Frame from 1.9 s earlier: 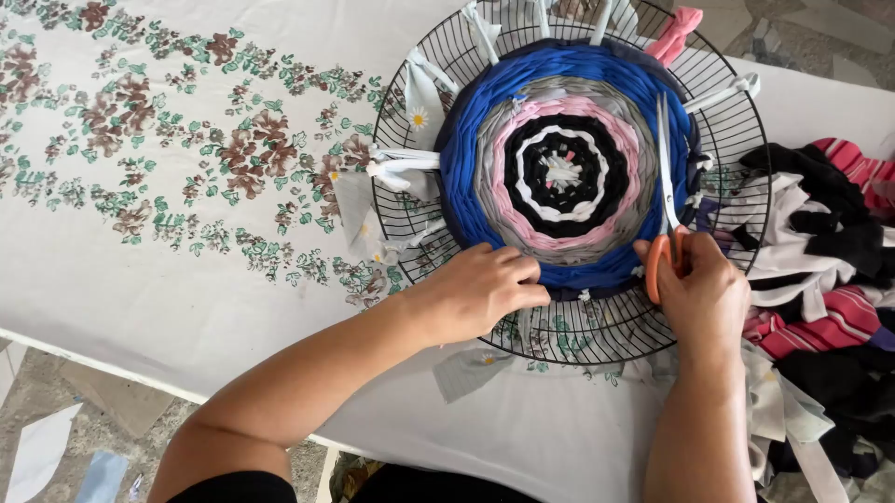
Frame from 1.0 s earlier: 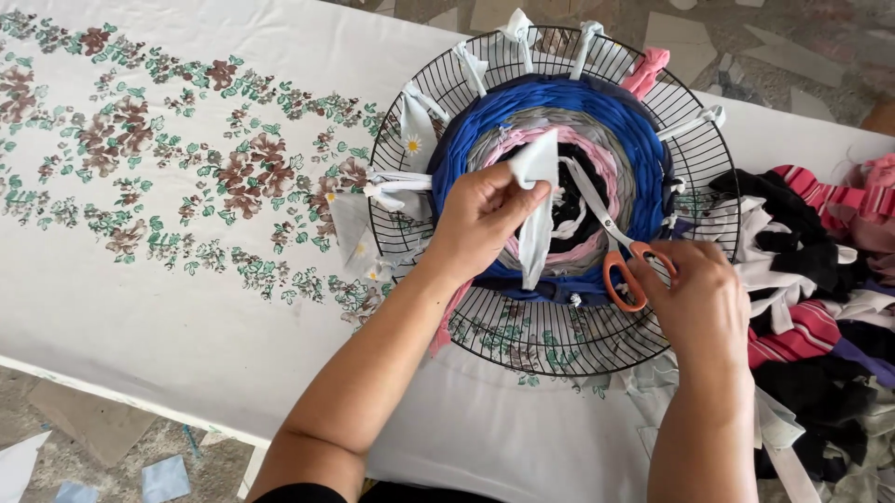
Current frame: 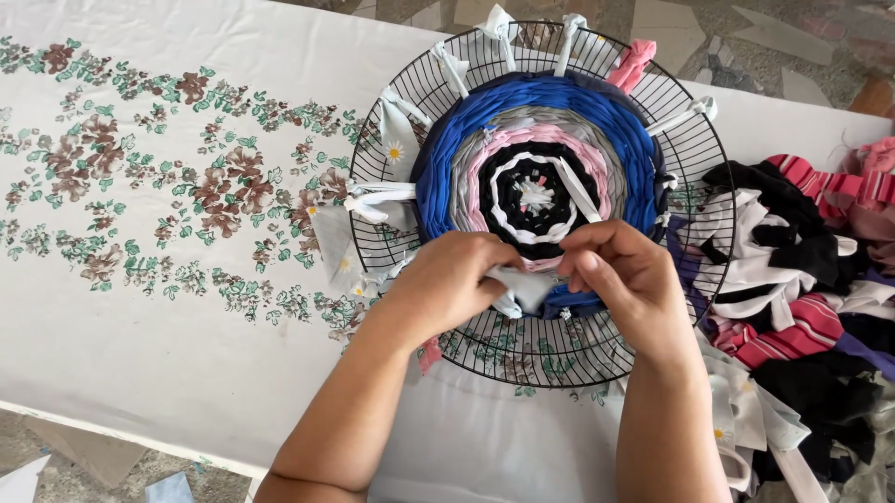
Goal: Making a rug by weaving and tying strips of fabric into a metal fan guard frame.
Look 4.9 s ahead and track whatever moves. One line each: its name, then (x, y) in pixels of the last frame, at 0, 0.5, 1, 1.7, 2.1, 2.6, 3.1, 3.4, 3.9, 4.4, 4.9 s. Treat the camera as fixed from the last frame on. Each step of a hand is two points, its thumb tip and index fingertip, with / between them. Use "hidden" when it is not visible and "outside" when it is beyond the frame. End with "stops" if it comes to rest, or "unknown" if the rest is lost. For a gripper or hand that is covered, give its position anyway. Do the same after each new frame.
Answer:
pale grey-white fabric strip: (520, 286) (497, 274) (523, 234) (528, 250) (529, 245) (545, 250) (553, 247) (554, 244) (517, 250) (512, 264) (517, 245)
left hand: (503, 290)/(516, 271) (489, 282)/(512, 255) (546, 257)/(514, 170) (549, 286)/(520, 267) (536, 272)/(526, 262) (544, 269)/(541, 237) (531, 290)/(528, 268) (526, 292)/(513, 281) (515, 281)/(507, 272) (495, 291)/(496, 276) (499, 267)/(501, 241)
right hand: (583, 254)/(568, 246) (514, 313)/(512, 298) (541, 277)/(528, 258) (546, 259)/(548, 257) (544, 258)/(549, 257) (545, 254)/(537, 256) (581, 234)/(580, 227) (584, 229)/(583, 224) (524, 294)/(530, 283) (522, 294)/(522, 286) (516, 279)/(521, 273)

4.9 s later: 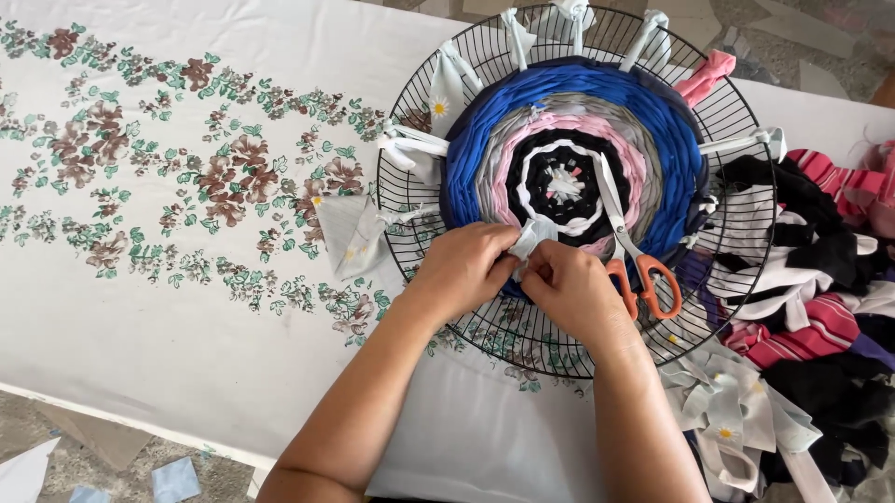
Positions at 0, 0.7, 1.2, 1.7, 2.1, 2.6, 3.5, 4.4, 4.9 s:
orange-handled scissors: (622, 236) (629, 235) (639, 300) (586, 297) (559, 285) (559, 286) (625, 300) (597, 325) (597, 322)
pale grey-white fabric strip: (530, 240) (531, 240) (529, 242) (517, 238) (518, 238) (519, 235) (499, 228) (474, 210) (474, 212)
left hand: (512, 262)/(514, 235) (524, 269)/(512, 258) (524, 256)/(516, 250) (521, 254)/(509, 243) (523, 258)/(520, 241) (523, 256)/(520, 237) (489, 243)/(484, 241) (472, 212)/(480, 207) (471, 213)/(481, 208)
right hand: (528, 274)/(533, 268) (614, 295)/(655, 284) (661, 352)/(681, 299) (602, 348)/(625, 285) (567, 337)/(597, 272) (563, 336)/(593, 285) (621, 356)/(645, 329) (636, 364)/(636, 383) (635, 360)/(633, 379)

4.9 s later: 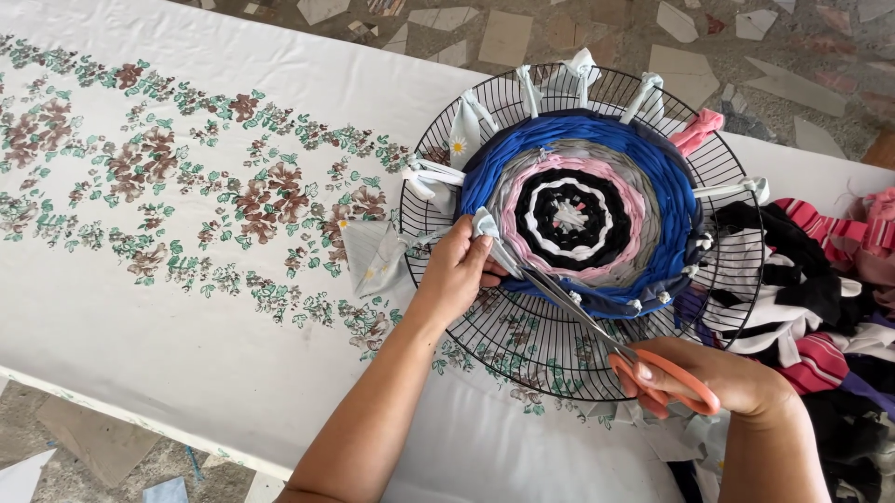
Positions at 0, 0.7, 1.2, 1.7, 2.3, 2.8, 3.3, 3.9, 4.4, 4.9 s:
orange-handled scissors: (601, 333) (602, 333) (599, 330) (588, 323) (564, 319) (564, 313) (567, 312) (570, 308) (560, 304) (550, 310)
pale grey-white fabric strip: (491, 235) (491, 236) (489, 235) (489, 232) (490, 226) (479, 221) (484, 224) (494, 225) (498, 228) (511, 241)
left hand: (488, 235)/(497, 232) (489, 234)/(498, 234) (484, 235)/(496, 228) (490, 232)/(499, 229) (483, 210)/(504, 220) (466, 222)/(470, 206) (497, 243)/(495, 206) (510, 249)/(507, 225) (514, 253)/(510, 226) (517, 259)/(518, 223)
right hand: (635, 375)/(633, 398) (634, 371)/(634, 394) (633, 370)/(634, 393) (636, 367)/(618, 387) (586, 349)/(585, 376) (583, 342)/(589, 374) (599, 345)/(596, 374) (590, 332)/(589, 363) (585, 323)/(572, 357) (554, 340)/(555, 362)

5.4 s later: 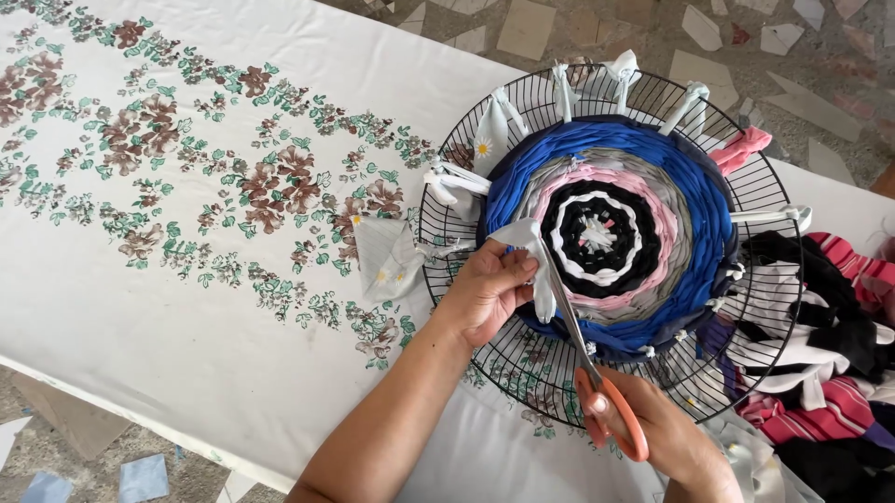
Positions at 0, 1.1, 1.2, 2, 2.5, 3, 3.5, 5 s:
orange-handled scissors: (582, 352) (587, 351) (591, 353) (603, 356) (608, 357) (602, 364) (592, 354) (823, 409)
pale grey-white fabric strip: (534, 256) (535, 249) (534, 248) (548, 264) (549, 270) (539, 290) (549, 283) (533, 279)
left hand: (530, 262)/(529, 238) (541, 265)/(544, 237) (541, 263)/(537, 232) (559, 290)/(556, 235) (549, 280)/(562, 244) (542, 274)/(549, 259) (553, 290)/(556, 270) (532, 250)/(532, 243)
right hand: (588, 391)/(584, 408) (603, 393)/(590, 409) (610, 399)/(594, 412) (627, 397)/(610, 417) (632, 402)/(618, 420) (635, 409)/(619, 430) (623, 401)/(603, 418) (802, 434)/(815, 464)

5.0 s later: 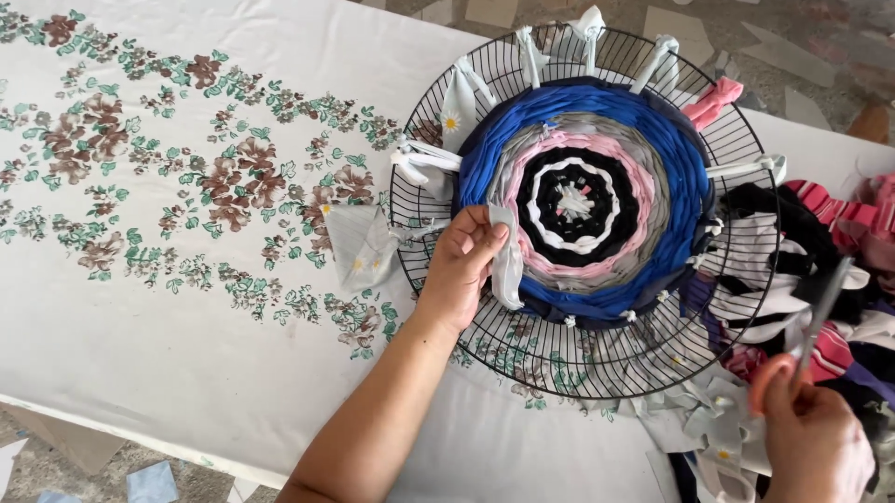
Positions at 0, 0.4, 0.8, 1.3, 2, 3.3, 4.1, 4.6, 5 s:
orange-handled scissors: (805, 356) (770, 349) (763, 359) stops
pale grey-white fabric strip: (506, 257) (530, 267) (570, 322) (556, 358) (531, 335) (526, 330) (530, 323) (524, 304) (526, 313)
left hand: (503, 228)/(502, 220) (533, 256)/(532, 242) (561, 291)/(561, 283) (503, 303)/(512, 293) (514, 310)/(515, 298) (512, 315)/(520, 321) (525, 311)/(525, 304) (517, 288)/(516, 282) (525, 298)/(529, 288)
right hand: (786, 383)/(801, 410) (745, 376)/(744, 377) (578, 318)/(562, 298) (610, 412)/(570, 404) (553, 354)/(559, 349) (541, 334)/(544, 329) (546, 334)/(548, 325) (545, 339)/(548, 330) (542, 346)/(545, 334)

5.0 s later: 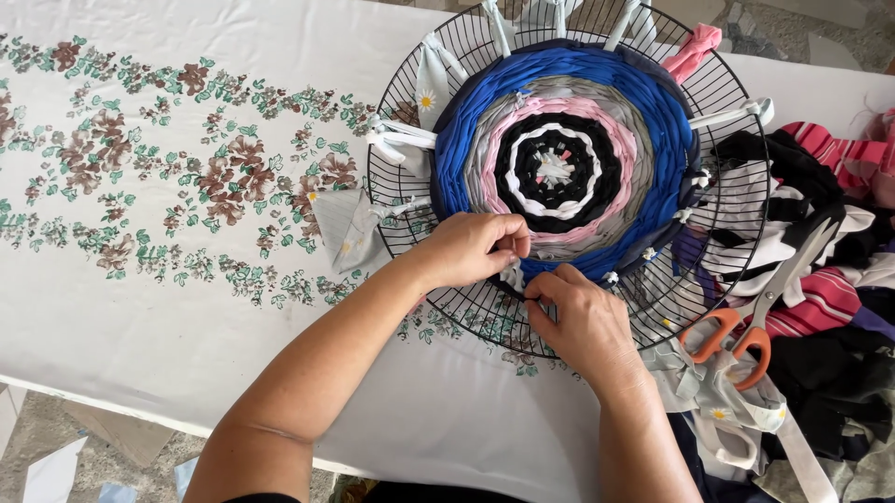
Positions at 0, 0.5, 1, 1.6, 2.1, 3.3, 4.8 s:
pale grey-white fabric strip: (513, 277) (476, 241) (486, 247) (524, 274) (536, 263) (507, 268) (500, 259)
left hand: (513, 262)/(516, 252) (490, 178)/(502, 180) (504, 276)/(507, 261) (490, 272)/(495, 276) (500, 286)/(505, 278) (495, 275)/(494, 266) (483, 283)/(486, 281)
right hand: (531, 307)/(533, 295) (531, 305)/(532, 295) (515, 297)/(537, 292) (579, 267)/(585, 271) (576, 264)/(581, 260) (500, 297)/(520, 287) (512, 237)/(506, 241)

